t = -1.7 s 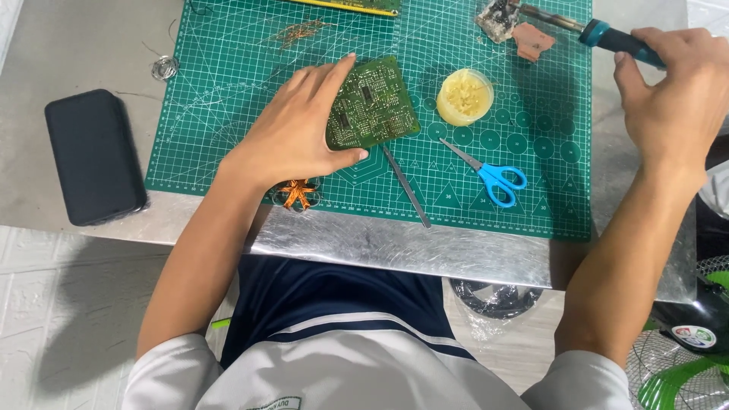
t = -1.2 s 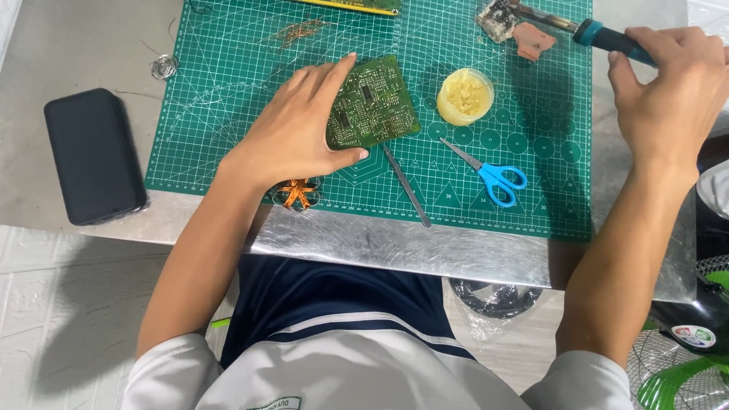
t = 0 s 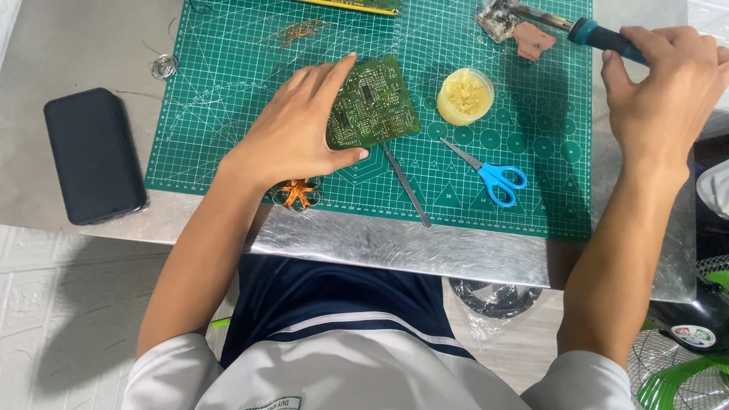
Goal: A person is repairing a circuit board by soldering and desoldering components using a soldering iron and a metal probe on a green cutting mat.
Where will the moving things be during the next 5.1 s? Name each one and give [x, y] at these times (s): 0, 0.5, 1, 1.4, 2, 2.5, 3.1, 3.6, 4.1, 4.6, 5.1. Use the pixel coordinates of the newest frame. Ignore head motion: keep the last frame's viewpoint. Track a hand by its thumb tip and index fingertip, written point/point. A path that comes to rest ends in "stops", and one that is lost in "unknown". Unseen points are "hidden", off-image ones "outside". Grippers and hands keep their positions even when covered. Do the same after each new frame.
teal and black soldering iron: [583, 31] [585, 33] [589, 37] [595, 49] [590, 57] [583, 65] [585, 66] [583, 67] [586, 66] [613, 67] [617, 85]
right hand: [610, 51]/[626, 29] [612, 51]/[632, 39] [619, 51]/[638, 44] [627, 62]/[646, 51] [619, 71]/[637, 57] [606, 89]/[624, 71] [604, 93]/[624, 73] [604, 78]/[615, 73] [600, 92]/[617, 71] [626, 91]/[645, 75] [626, 98]/[648, 94]

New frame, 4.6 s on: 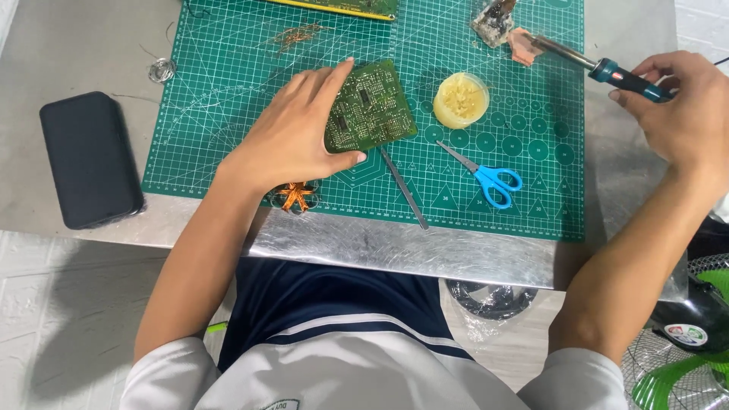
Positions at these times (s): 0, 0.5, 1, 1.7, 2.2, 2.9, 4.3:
teal and black soldering iron: [604, 71] [609, 88] [609, 90] [608, 89] [610, 85] [613, 89] [610, 91]
right hand: [617, 94]/[635, 79] [617, 101]/[638, 97] [617, 108]/[637, 95] [620, 103]/[630, 93] [633, 90]/[626, 110] [614, 113]/[641, 97] [615, 114]/[633, 97]

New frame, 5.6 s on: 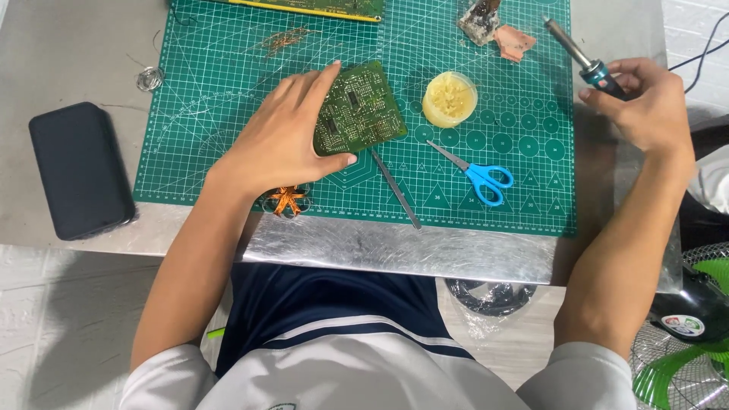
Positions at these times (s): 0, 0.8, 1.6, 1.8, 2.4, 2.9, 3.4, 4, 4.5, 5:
teal and black soldering iron: [595, 73] [565, 81] [558, 84] stops
dark metal tweezers: [395, 189] [395, 189] [395, 189] [395, 189] [404, 199] [404, 190] [399, 189] [407, 169] [407, 159] [410, 158]
left hand: [351, 161]/[338, 64] [352, 162]/[336, 63] [351, 164]/[347, 58] [351, 163]/[352, 63] [356, 163]/[355, 111] [358, 158]/[351, 137] [355, 157]/[350, 142] [356, 157]/[347, 142] [348, 156]/[343, 144] [350, 158]/[349, 145]
right hand: [586, 93]/[604, 71] [567, 96]/[578, 83] [611, 83]/[619, 64] [588, 74]/[584, 79] [402, 197]/[437, 205] [411, 201]/[434, 204] [405, 190]/[410, 188] [414, 171]/[418, 165] [416, 163]/[417, 159] [415, 159]/[413, 156]

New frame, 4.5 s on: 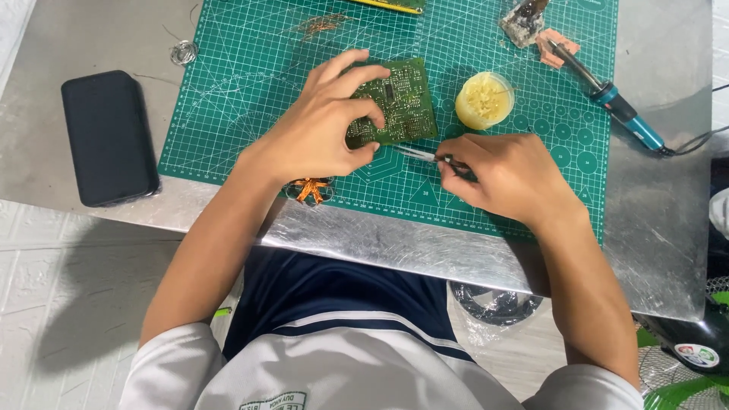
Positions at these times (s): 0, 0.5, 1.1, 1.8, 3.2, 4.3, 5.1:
dark metal tweezers: [436, 158] [439, 157] [439, 166] [433, 175] stops
left hand: [376, 149]/[372, 137] [378, 151]/[378, 138] [379, 156]/[375, 147] [385, 119]/[380, 114] [377, 106]/[376, 116] [383, 102]/[373, 108] [390, 126]/[368, 146]
right hand: [445, 163]/[446, 159] [445, 159]/[442, 156] [444, 167]/[443, 170] [436, 180]/[434, 176] [434, 187]/[434, 180] stops

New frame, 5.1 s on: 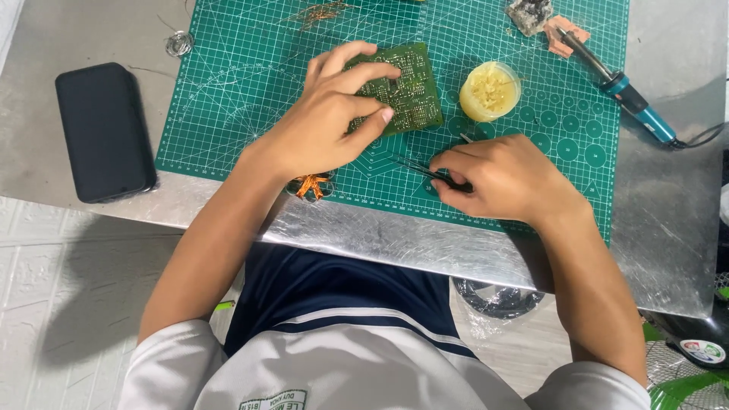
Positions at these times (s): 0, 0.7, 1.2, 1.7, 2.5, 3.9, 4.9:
left hand: [392, 119]/[370, 140] [390, 135]/[374, 149] [386, 134]/[385, 127] [387, 148]/[386, 133] [385, 141]/[374, 139] [371, 85]/[359, 99] [380, 88]/[383, 91]

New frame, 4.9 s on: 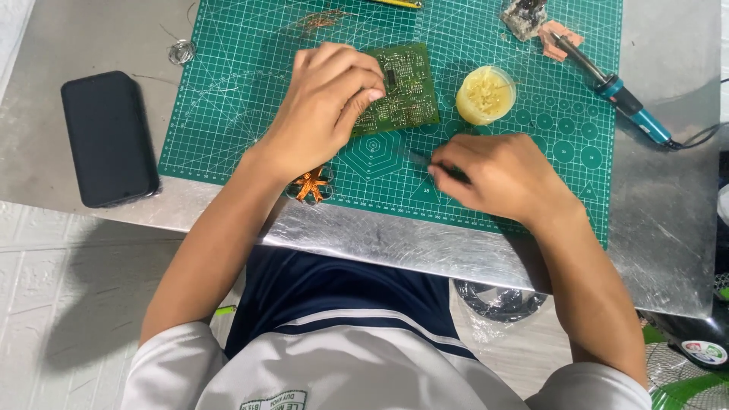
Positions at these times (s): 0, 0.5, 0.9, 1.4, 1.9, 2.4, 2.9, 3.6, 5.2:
small green circuit board: [388, 89] [384, 85] [384, 84] [382, 101] [373, 116] [369, 128] [377, 129] [371, 133] [368, 131]
dark metal tweezers: [442, 166] [433, 141] [431, 141] [413, 178] [430, 163] [575, 230] hidden hidden hidden
left hand: [377, 92]/[381, 94] [351, 67]/[333, 99] [345, 75]/[338, 84] [358, 83]/[353, 85] [368, 98]/[367, 98] [366, 94]/[366, 94] [368, 88]/[363, 86] [364, 92]/[360, 94] [369, 103]/[363, 103]
right hand: [433, 170]/[439, 167] [439, 156]/[443, 152] [434, 155]/[439, 153] [419, 190]/[422, 188] [436, 173]/[433, 167] [524, 222]/[530, 242] [562, 336]/[623, 389] [565, 302]/[525, 281] [657, 357]/[630, 362]

